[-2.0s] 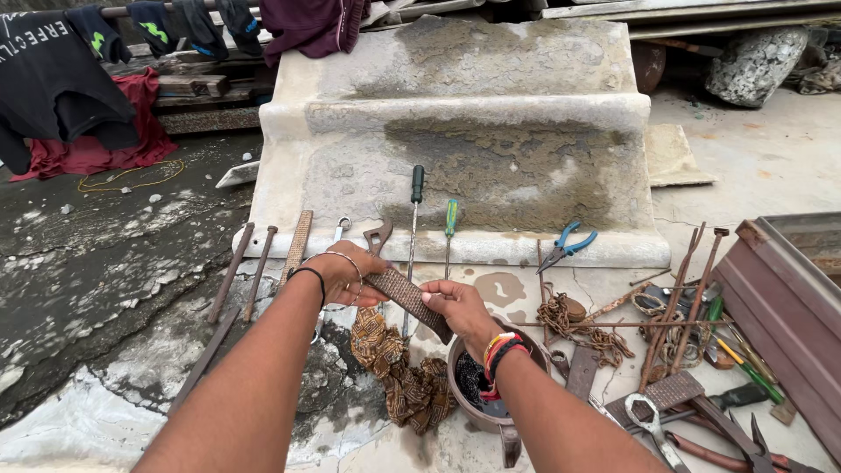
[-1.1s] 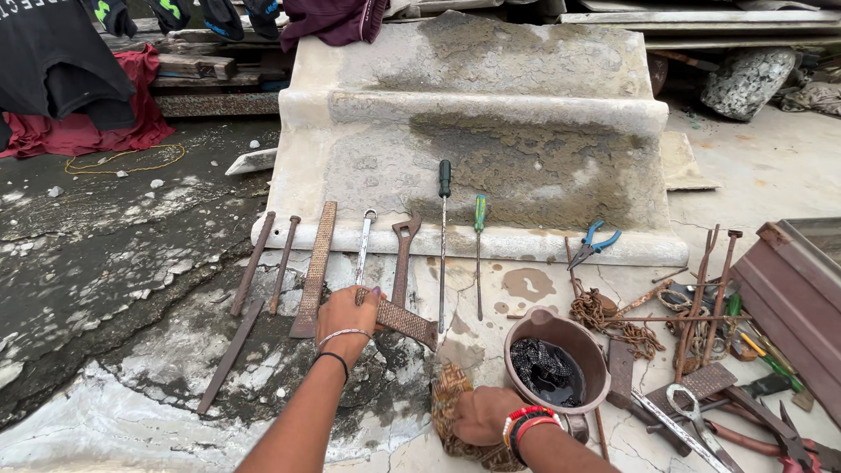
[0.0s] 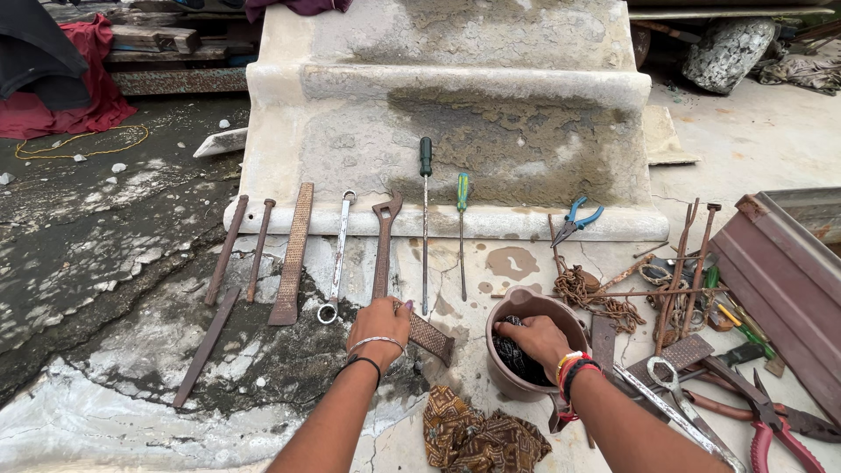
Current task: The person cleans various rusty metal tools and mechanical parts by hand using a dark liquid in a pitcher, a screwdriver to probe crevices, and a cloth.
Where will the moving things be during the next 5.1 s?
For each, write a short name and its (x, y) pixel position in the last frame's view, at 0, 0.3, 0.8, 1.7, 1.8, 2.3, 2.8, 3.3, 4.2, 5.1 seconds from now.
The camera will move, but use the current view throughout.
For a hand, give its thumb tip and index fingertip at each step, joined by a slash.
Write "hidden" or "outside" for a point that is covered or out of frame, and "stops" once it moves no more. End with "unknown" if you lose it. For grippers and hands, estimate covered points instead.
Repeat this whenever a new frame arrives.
small black scrubbing rag: (516, 349) (512, 335) (524, 338) (530, 345) (530, 343) (538, 340) (527, 345) (531, 343) (557, 324) (561, 323)
left hand: (407, 306)/(397, 313) (408, 309)/(401, 309) (418, 305)/(419, 315) (403, 315)/(397, 322) (403, 315)/(399, 322) (399, 299)/(394, 317) (399, 294)/(395, 321) (404, 297)/(395, 327) (399, 298)/(386, 317) (391, 290)/(391, 322)
right hand: (503, 330)/(513, 346) (502, 350)/(527, 326) (512, 358)/(539, 320) (528, 308)/(531, 320) (530, 313)/(527, 321) (541, 292)/(543, 314) (538, 306)/(534, 315) (527, 302)/(525, 313) (549, 279)/(550, 309) (557, 291)/(548, 311)

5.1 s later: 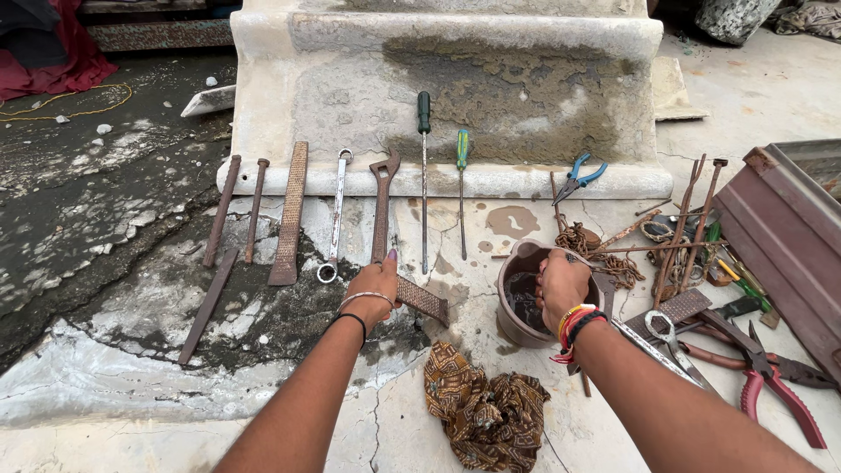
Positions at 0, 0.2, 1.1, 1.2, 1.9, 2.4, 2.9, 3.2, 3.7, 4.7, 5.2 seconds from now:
rusty flat rasp with flared end: (409, 293) (405, 295) (398, 296) (399, 296) (399, 302) (401, 305) (400, 312) (394, 308) (392, 315) (400, 313) (391, 309)
small black scrubbing rag: (557, 279) (522, 223) (430, 292) (435, 291) (421, 290) (421, 301) (356, 308) (408, 301) (393, 300) (351, 311) (353, 304)
left hand: (392, 251)/(392, 283) (389, 254)/(395, 287) (360, 270)/(382, 281) (361, 270)/(382, 281) (362, 284)/(379, 293) (350, 286)/(363, 302) (347, 305)/(364, 310) (345, 304)/(362, 303) (345, 308)/(361, 305) (341, 307)/(361, 309) (303, 282)/(367, 309)
right hand: (554, 251)/(545, 270) (506, 229)/(529, 209) (430, 295)/(425, 273) (437, 296)/(437, 272) (416, 301)/(430, 270) (430, 320)/(419, 289) (374, 329)/(361, 287) (420, 311)/(403, 285) (404, 314)/(388, 284) (368, 333)/(347, 300) (366, 322)/(353, 293)

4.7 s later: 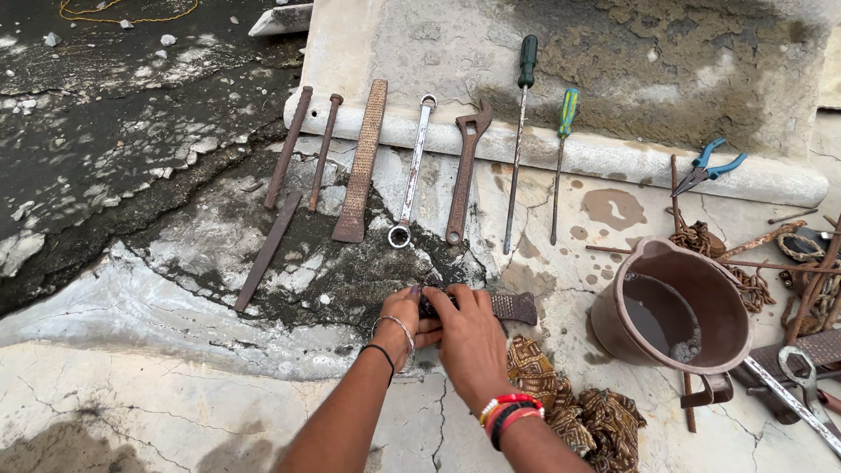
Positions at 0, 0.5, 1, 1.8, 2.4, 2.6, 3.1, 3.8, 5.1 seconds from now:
small black scrubbing rag: (432, 302) (435, 295) (415, 301) (487, 297) (488, 297) (507, 291) (519, 308) (536, 309) (500, 278)
left hand: (412, 289)/(432, 293) (378, 258)/(443, 297) (371, 260)/(433, 296) (423, 296)/(434, 299) (421, 298)/(432, 302) (423, 298)/(432, 300) (424, 300)/(430, 304) (440, 324)/(445, 305) (422, 308)/(426, 306)
right hand: (450, 331)/(430, 289) (449, 318)/(436, 282) (424, 323)/(407, 293) (508, 313)/(484, 286) (511, 320)/(488, 289) (524, 313)/(516, 281) (530, 327)/(522, 300) (537, 333)/(533, 297) (506, 299)/(492, 264)

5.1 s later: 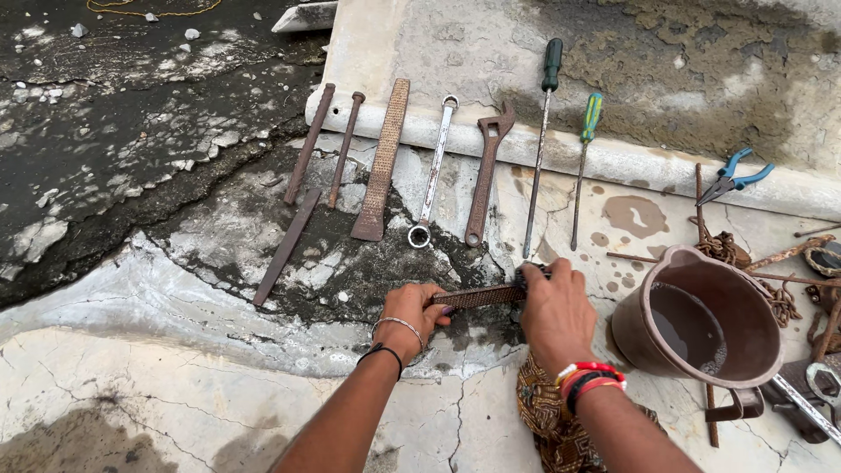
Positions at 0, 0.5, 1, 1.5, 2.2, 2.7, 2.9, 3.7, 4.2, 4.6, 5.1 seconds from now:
small black scrubbing rag: (526, 281) (519, 287) (453, 295) (503, 276) (468, 283) (462, 291) (465, 294) (488, 295) (452, 290) (498, 283) (550, 276)
left hand: (443, 307)/(447, 305) (441, 311)/(444, 308) (437, 307)/(444, 292) stops
right hand: (531, 302)/(518, 266) (527, 306)/(514, 269) (466, 319)/(455, 290) (505, 304)/(496, 280) (478, 306)/(466, 279) (490, 313)/(464, 284) (491, 314)/(467, 285) (511, 316)/(484, 289) (477, 319)/(455, 288) (516, 303)/(501, 273) (560, 301)/(552, 268)

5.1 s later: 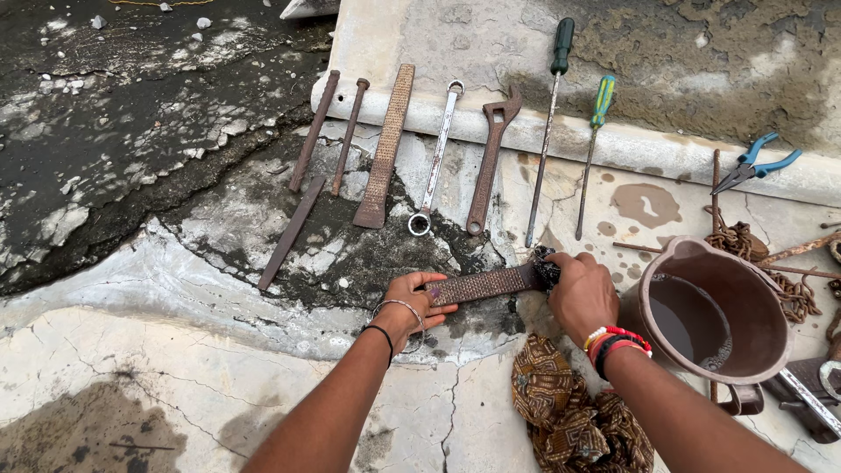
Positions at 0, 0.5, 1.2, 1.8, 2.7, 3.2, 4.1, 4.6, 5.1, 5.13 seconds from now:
rusty flat rasp with flared end: (486, 284) (484, 282) (486, 284) (484, 285) (475, 287) (477, 286) (505, 278) (509, 310) (466, 299) (476, 302)
small black scrubbing rag: (544, 265) (534, 264) (546, 285) (540, 272) (487, 292) (503, 274) (501, 327) (530, 305) (461, 292) (455, 290)
left hand: (431, 294)/(445, 281) (430, 291)/(443, 277) (424, 300)/(442, 279) (432, 295)/(443, 282) (426, 297)/(440, 280) (429, 294)/(442, 280) (452, 312)/(457, 295) (486, 281)/(489, 264) (438, 281)/(450, 284) (433, 282)/(445, 283)
right hand: (553, 291)/(547, 258) (556, 287)/(535, 259) (566, 309)/(547, 279) (557, 292)/(540, 264) (508, 316)/(481, 282) (517, 300)/(502, 265) (498, 283)/(503, 297) (523, 328)/(521, 297) (471, 314)/(464, 277) (472, 318)/(459, 282)

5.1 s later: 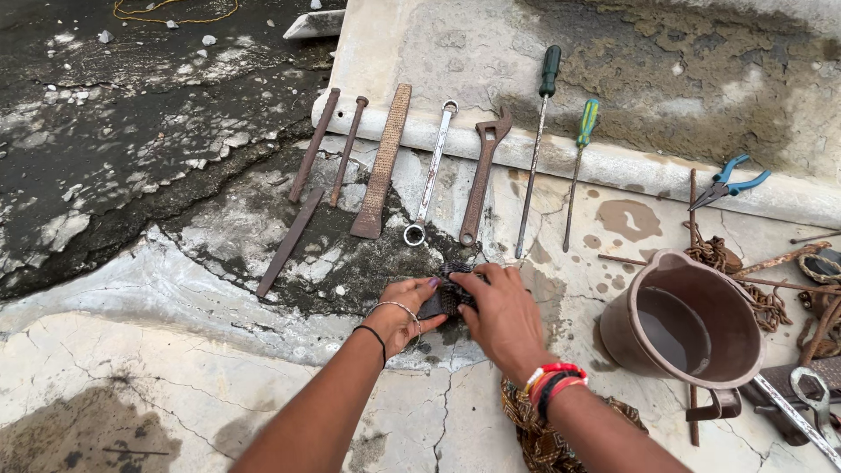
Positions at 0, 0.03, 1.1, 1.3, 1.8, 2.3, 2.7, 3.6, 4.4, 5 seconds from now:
small black scrubbing rag: (453, 289) (447, 288) (498, 290) (414, 293) (497, 288) (512, 290) (434, 285) (524, 298) (502, 289) (505, 290)
left hand: (430, 282)/(442, 285) (426, 283)/(438, 284) (412, 286)/(432, 285) (409, 286)/(427, 282) (411, 287)/(432, 282) (411, 289)/(432, 284) (411, 287)/(427, 282) (431, 304)/(432, 294) (432, 314)/(432, 301) (432, 312)/(432, 301)
right hand: (463, 310)/(456, 276) (463, 314)/(451, 280) (508, 317)/(499, 275) (444, 329)/(418, 285) (508, 315)/(496, 275) (532, 321)/(509, 282) (447, 318)/(426, 283) (539, 332)/(523, 298) (501, 322)/(482, 283) (518, 325)/(488, 281)

